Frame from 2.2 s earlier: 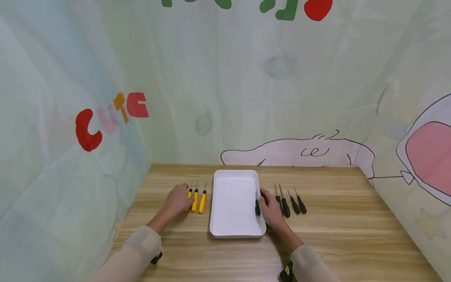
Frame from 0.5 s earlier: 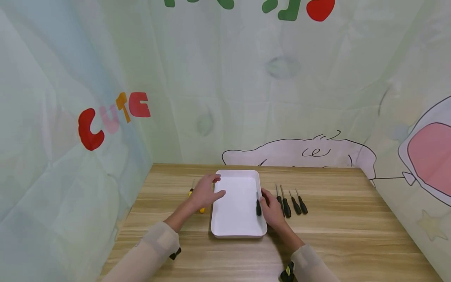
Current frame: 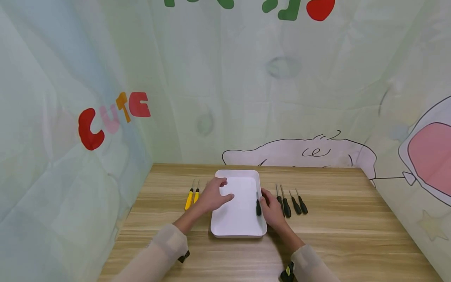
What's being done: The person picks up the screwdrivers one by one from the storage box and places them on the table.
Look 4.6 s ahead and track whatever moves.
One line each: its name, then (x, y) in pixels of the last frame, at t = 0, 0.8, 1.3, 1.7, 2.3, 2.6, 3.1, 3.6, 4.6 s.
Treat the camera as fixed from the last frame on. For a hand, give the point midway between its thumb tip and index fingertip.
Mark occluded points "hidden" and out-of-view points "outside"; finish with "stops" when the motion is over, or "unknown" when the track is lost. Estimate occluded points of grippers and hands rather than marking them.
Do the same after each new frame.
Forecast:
small black-handled screwdriver: (259, 206) (259, 206) (259, 206) (259, 206) (258, 206) (258, 206) (259, 206) (259, 203) (249, 197)
left hand: (222, 187) (234, 197) (241, 203) (245, 205) (249, 207) (249, 209) (250, 208) (251, 206) (241, 200)

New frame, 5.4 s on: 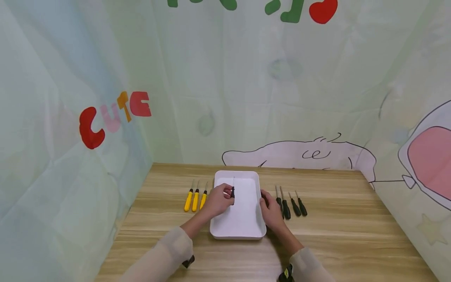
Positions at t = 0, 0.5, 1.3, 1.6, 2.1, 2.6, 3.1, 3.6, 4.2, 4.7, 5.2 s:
small black-handled screwdriver: (233, 192) (230, 187) (222, 183) (217, 181) (208, 180) (201, 179) (192, 183) (185, 189) (183, 194) stops
left hand: (226, 193) (223, 189) (215, 184) (210, 183) (201, 181) (194, 181) (185, 184) (178, 191) (176, 199) stops

